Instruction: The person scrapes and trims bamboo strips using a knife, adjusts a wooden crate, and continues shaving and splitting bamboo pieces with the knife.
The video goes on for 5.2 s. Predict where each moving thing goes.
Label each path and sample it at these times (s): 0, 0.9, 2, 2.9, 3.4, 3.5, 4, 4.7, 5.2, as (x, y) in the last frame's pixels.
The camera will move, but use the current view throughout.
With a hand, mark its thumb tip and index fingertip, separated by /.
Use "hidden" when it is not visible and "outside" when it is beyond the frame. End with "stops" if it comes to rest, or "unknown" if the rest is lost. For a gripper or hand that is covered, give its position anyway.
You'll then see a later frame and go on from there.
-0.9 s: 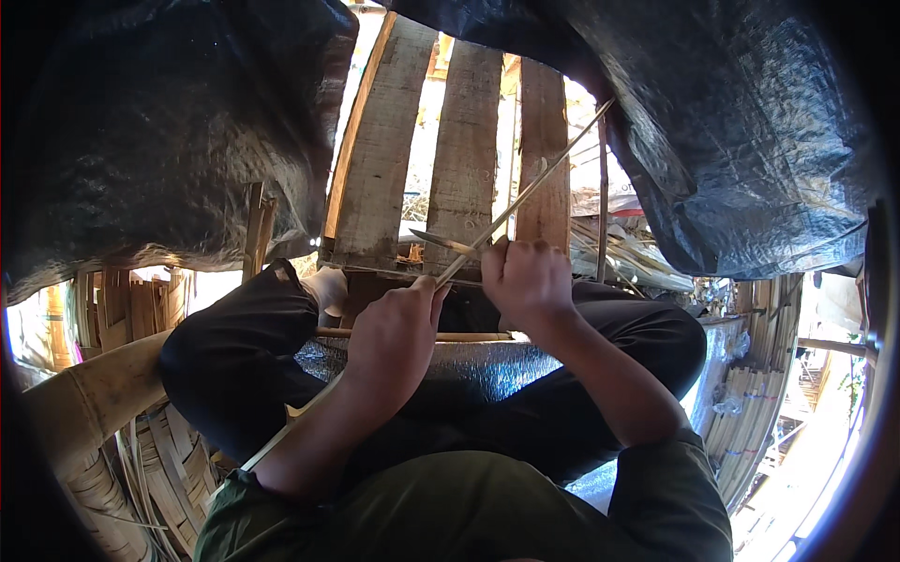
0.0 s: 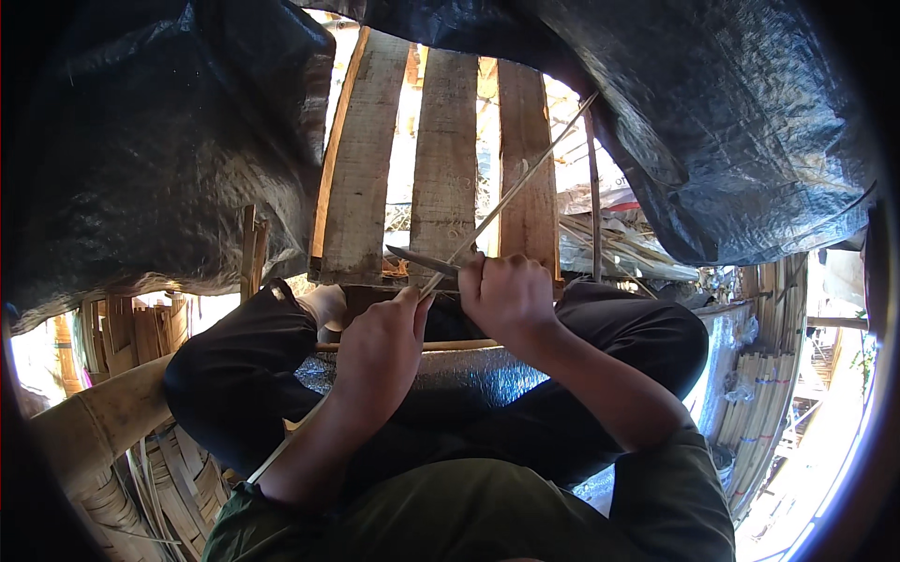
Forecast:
long thin bamboo strip: (436, 280) (437, 281) (438, 286) (442, 275) (439, 281) (438, 280) (414, 279) (412, 284) (419, 279)
knife with purple handle: (450, 270) (495, 228) (479, 246) (497, 216) (476, 239) (476, 234) (501, 186) (433, 275) (445, 254)
left hand: (427, 299)/(411, 307) (430, 300)/(415, 303) (434, 301)/(417, 306) (437, 291)/(420, 295) (431, 299)/(415, 303) (430, 300)/(414, 302) (397, 309)/(375, 309) (408, 301)/(391, 308) (412, 301)/(396, 304)
right hand: (484, 244)/(503, 268) (499, 230)/(519, 233) (505, 248)/(513, 253) (503, 215)/(520, 237) (457, 248)/(493, 281) (455, 244)/(489, 280) (481, 196)/(496, 224) (450, 274)/(464, 293) (470, 251)/(484, 286)

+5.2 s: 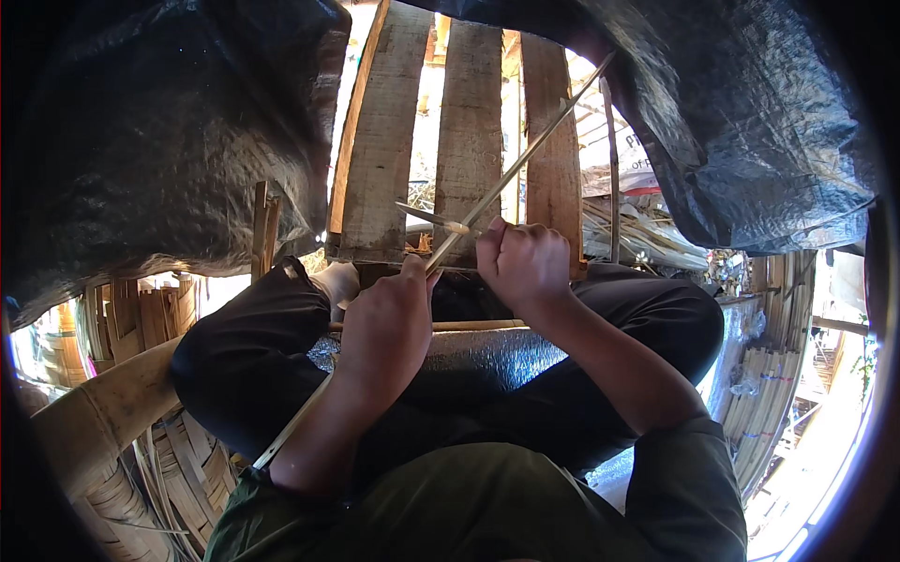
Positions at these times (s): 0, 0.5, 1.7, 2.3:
knife with purple handle: (465, 230) (456, 257) (464, 238) (484, 220)
right hand: (492, 227)/(505, 264) (485, 222)/(502, 260) (491, 214)/(512, 243) (498, 212)/(517, 243)

